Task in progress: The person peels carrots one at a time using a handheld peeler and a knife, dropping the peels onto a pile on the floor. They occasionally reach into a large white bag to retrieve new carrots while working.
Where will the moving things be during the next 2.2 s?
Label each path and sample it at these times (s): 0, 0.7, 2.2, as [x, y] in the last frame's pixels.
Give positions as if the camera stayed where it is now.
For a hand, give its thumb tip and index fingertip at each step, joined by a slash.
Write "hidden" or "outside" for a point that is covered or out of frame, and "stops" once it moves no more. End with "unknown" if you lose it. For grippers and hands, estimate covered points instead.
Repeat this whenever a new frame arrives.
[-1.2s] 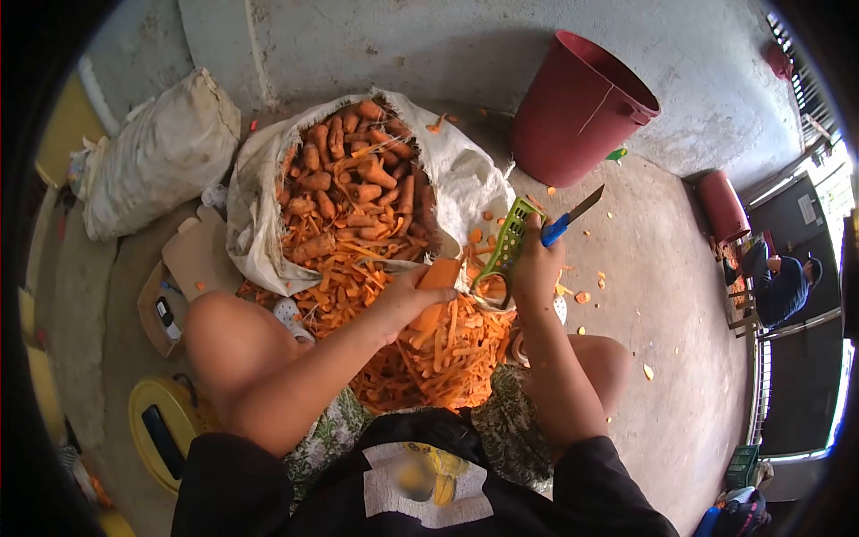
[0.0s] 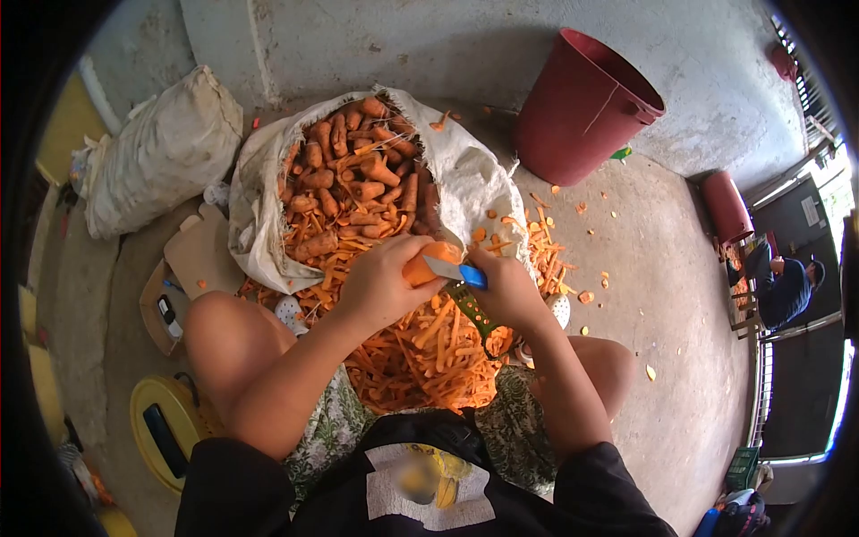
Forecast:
peeled orange carrot: [429, 263] [457, 304] [428, 312]
green handheld peeler: [479, 315] hidden [486, 293]
left hand: [441, 279]/[429, 242] [456, 323]/[477, 295] [439, 346]/[454, 302]
right hand: [472, 281]/[474, 268] [436, 280]/[432, 274] [488, 267]/[496, 277]

